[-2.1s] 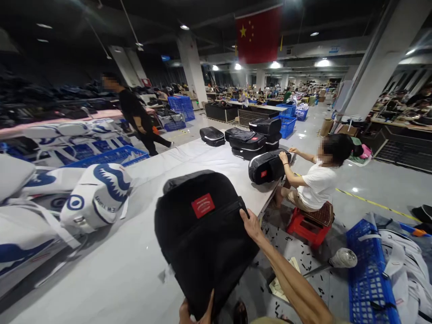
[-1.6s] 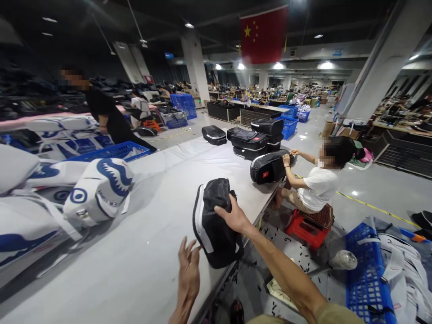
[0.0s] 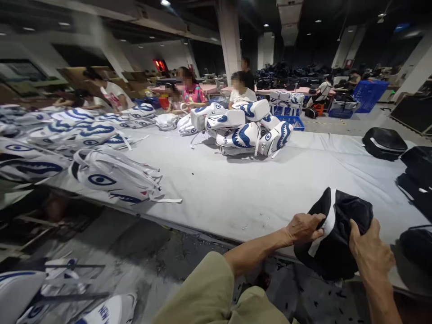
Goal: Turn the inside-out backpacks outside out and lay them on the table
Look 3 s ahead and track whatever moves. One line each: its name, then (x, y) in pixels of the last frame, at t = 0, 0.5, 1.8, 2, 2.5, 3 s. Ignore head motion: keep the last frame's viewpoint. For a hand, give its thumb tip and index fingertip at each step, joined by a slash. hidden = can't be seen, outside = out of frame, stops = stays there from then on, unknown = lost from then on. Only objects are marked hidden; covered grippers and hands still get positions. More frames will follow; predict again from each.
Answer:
black-lined white NEW YORK backpack: (335, 234) (337, 243) (327, 238) (320, 238) (329, 235) (351, 283)
left hand: (325, 233)/(324, 219) (322, 206)/(320, 201) (278, 224)/(274, 222) (284, 222)/(284, 211) (301, 240)/(311, 238) unknown
right hand: (355, 221)/(375, 227) (349, 239)/(372, 229) (377, 239)/(383, 236) (370, 233)/(376, 227) (334, 240)/(347, 219) outside/(396, 321)

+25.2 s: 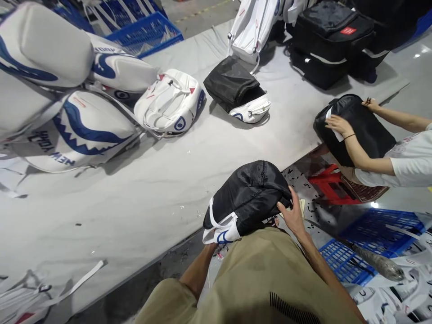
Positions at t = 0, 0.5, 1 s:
black-lined white backpack with blue eye print: (247, 202) (247, 204) (233, 197)
right hand: (279, 202)/(288, 186) (283, 205)/(292, 190) (273, 203)/(275, 187)

